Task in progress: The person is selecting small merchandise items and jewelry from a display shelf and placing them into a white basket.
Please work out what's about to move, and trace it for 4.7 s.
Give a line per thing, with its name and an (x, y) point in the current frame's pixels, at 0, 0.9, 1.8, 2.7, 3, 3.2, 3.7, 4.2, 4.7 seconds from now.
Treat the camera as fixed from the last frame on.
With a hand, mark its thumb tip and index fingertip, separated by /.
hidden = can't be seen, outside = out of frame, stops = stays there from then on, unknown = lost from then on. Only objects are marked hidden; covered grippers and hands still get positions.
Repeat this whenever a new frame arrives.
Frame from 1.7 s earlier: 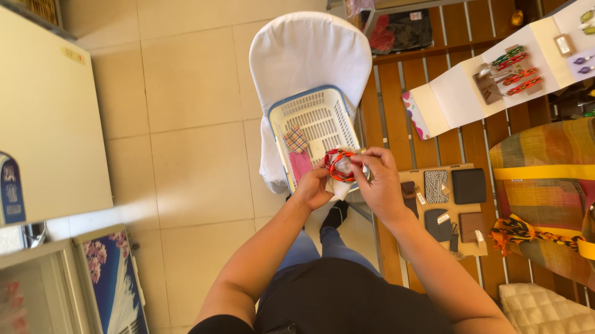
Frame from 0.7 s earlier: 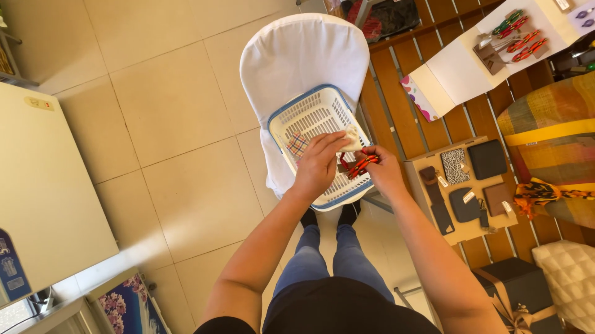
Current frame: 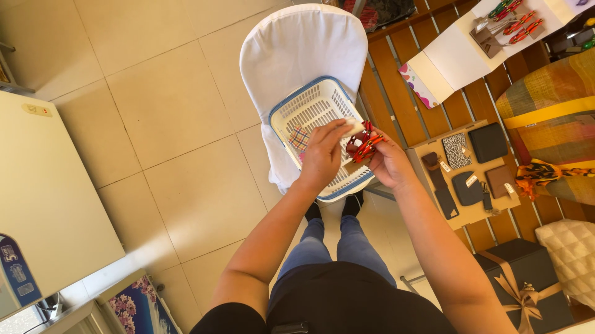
orange beaded bracelet: (366, 148) (350, 154) (427, 171) (442, 160) (441, 164) (422, 170) (422, 172) (437, 181) (444, 159)
dark red beaded bracelet: (360, 139) (344, 142) (396, 171) (420, 155) (433, 157) stops
cream white cloth: (351, 147) (329, 143) (404, 169) (414, 145) (420, 147) (451, 151) (413, 167) (409, 173) (401, 175)
left hand: (336, 139)/(353, 128) (321, 145)/(320, 132) (394, 167)/(397, 154) (403, 146)/(407, 134) (409, 150)/(418, 137) (431, 162)/(449, 157) (401, 167)/(406, 155) (398, 170)/(397, 160) (390, 172)/(388, 163)
right hand: (376, 133)/(368, 127) (353, 145)/(351, 143) (429, 164)/(425, 165) (445, 156)/(449, 150) (450, 157)/(446, 152) (431, 156)/(425, 151) (431, 164)/(426, 156) (447, 178)/(443, 169) (457, 155)/(457, 149)

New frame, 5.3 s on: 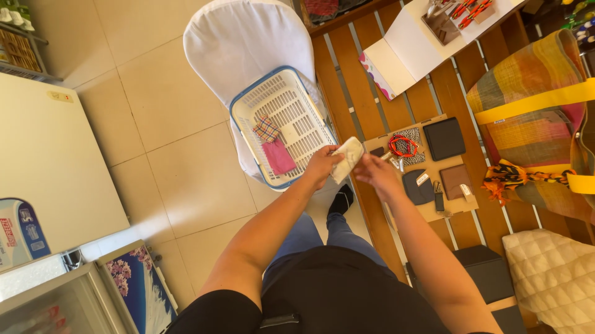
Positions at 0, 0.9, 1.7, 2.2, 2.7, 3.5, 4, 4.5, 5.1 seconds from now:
cream white cloth: (347, 159) (324, 141) (351, 109) (341, 103) stops
plaid cloth: (266, 129) (266, 129) (266, 129) (266, 129) (276, 115) (306, 88) (312, 92) (322, 100) (314, 103)
left hand: (342, 155)/(340, 147) (315, 137)/(318, 128) (319, 102)/(321, 97) (289, 103)/(290, 103) (276, 119)/(279, 116) (275, 76)/(277, 76) (258, 100)/(261, 87) (283, 110)/(288, 104) (273, 109)/(280, 103)
right hand: (367, 155)/(365, 156) (333, 138)/(340, 140) (359, 116)/(365, 119) (321, 109)/(325, 102) (296, 113)/(297, 110) (289, 68)/(286, 74) (290, 93)/(291, 88) (299, 114)/(306, 108) (287, 103)/(291, 98)

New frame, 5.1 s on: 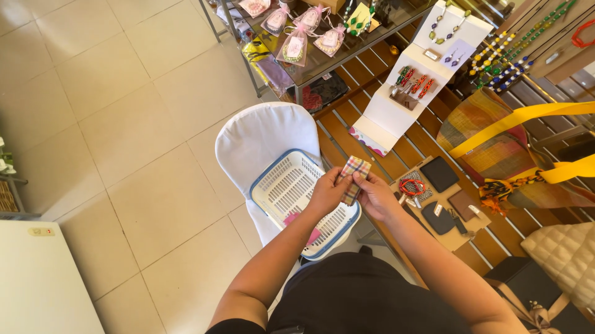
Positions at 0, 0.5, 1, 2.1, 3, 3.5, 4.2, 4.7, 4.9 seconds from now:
plaid cloth: (353, 178) (336, 175) (363, 158) (390, 123) (368, 105) (386, 124) (395, 129) (365, 110) (367, 115)
left hand: (350, 179)/(351, 174) (316, 166)/(318, 156) (347, 161)/(341, 145) (390, 130)/(386, 130) (362, 112)/(367, 106) (380, 137)/(389, 128) (384, 142)/(396, 134) (360, 118)/(368, 112) (366, 124)/(372, 118)
right hand: (356, 173)/(354, 170) (340, 172)/(342, 170) (369, 163)/(372, 161) (392, 131)/(394, 133) (393, 142)/(392, 142) (396, 138)/(393, 139) (397, 145)/(393, 146) stops

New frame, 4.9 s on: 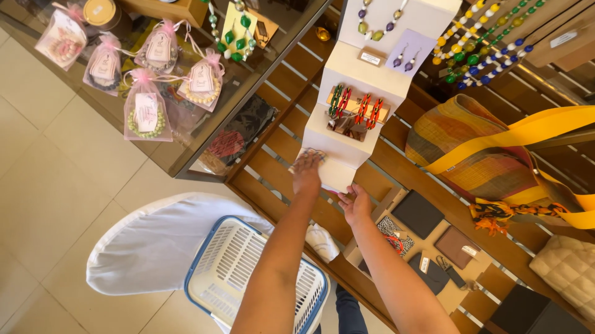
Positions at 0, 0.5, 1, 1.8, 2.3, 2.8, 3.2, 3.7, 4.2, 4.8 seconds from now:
plaid cloth: (310, 159) (338, 183) (330, 170) (321, 169) (316, 150) (324, 168) (312, 155) (345, 177) (343, 179) (312, 179)
left hand: (312, 171)/(318, 157) (329, 192)/(346, 189) (328, 187)/(335, 172) (324, 186)/(323, 168) (318, 169)/(319, 151) (313, 174)/(321, 169) (319, 168)/(321, 155) (342, 190)/(353, 182) (340, 197)/(348, 180) (318, 191)/(316, 184)

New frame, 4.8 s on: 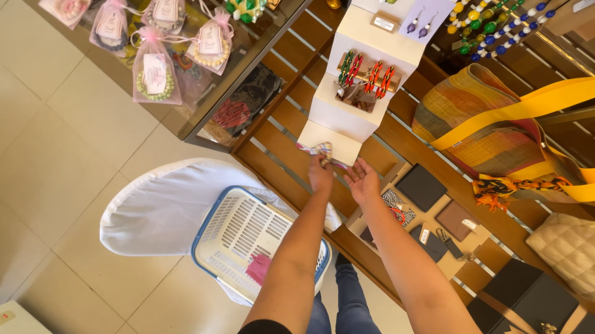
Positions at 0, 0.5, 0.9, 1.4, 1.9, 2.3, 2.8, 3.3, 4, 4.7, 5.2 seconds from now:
plaid cloth: (321, 152) (336, 192) (335, 206) (347, 239) (360, 296) (330, 312) (286, 324) (292, 306) (347, 287) (366, 273) (368, 273)
left hand: (327, 164)/(325, 157) (338, 202)/(335, 192) (335, 217)/(334, 203) (345, 243)/(343, 232) (361, 304)/(360, 288) (325, 317)/(328, 303) (283, 329)/(287, 313) (289, 313)/(292, 297) (343, 293)/(345, 276) (359, 280)/(360, 261) (361, 280)/(363, 262)
right hand: (364, 160)/(361, 157) (369, 184)/(364, 179) (366, 205)/(358, 200) (385, 229)/(375, 224) (391, 265)/(381, 259) (367, 276)/(358, 266) (325, 303)/(324, 288) (334, 286)/(330, 273) (391, 264)/(382, 256) (405, 237)/(393, 229) (435, 239)/(426, 230)

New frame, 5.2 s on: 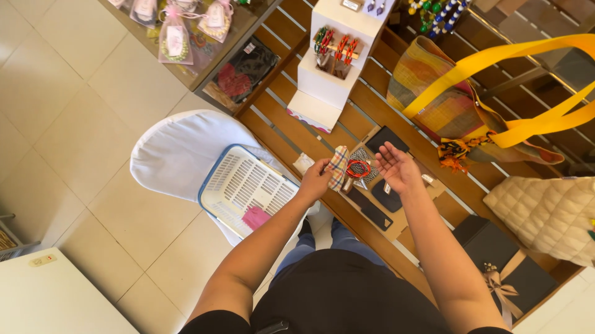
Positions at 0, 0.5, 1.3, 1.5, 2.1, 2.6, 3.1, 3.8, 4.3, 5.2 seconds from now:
orange beaded bracelet: (358, 169) (358, 169) (366, 154) (378, 140) (352, 148) (352, 156) (350, 159) (350, 153) (347, 156) (327, 158)
cream white cloth: (303, 164) (303, 164) (303, 164) (303, 164) (303, 164) (303, 164) (303, 164) (303, 164) (319, 149) (287, 186)
plaid cloth: (337, 168) (350, 156) (324, 157) (323, 147) (335, 136) (318, 145) (314, 153) (335, 142) stops
left hand: (332, 175)/(335, 162) (343, 161)/(346, 150) (320, 163)/(322, 153) (318, 153)/(322, 144) (321, 148)/(336, 130) (308, 152)/(313, 133) (307, 160)/(310, 148) (314, 143)/(314, 138) (316, 158)/(315, 155) (295, 174)/(305, 170)
right hand: (395, 148)/(388, 143) (378, 166)/(380, 161) (368, 153)/(372, 153) (371, 142)/(376, 146) (366, 130)/(359, 144) (362, 144)/(363, 150) (351, 159)/(355, 150) (354, 152)/(357, 143) (351, 154)/(354, 146) (339, 154)/(333, 150)

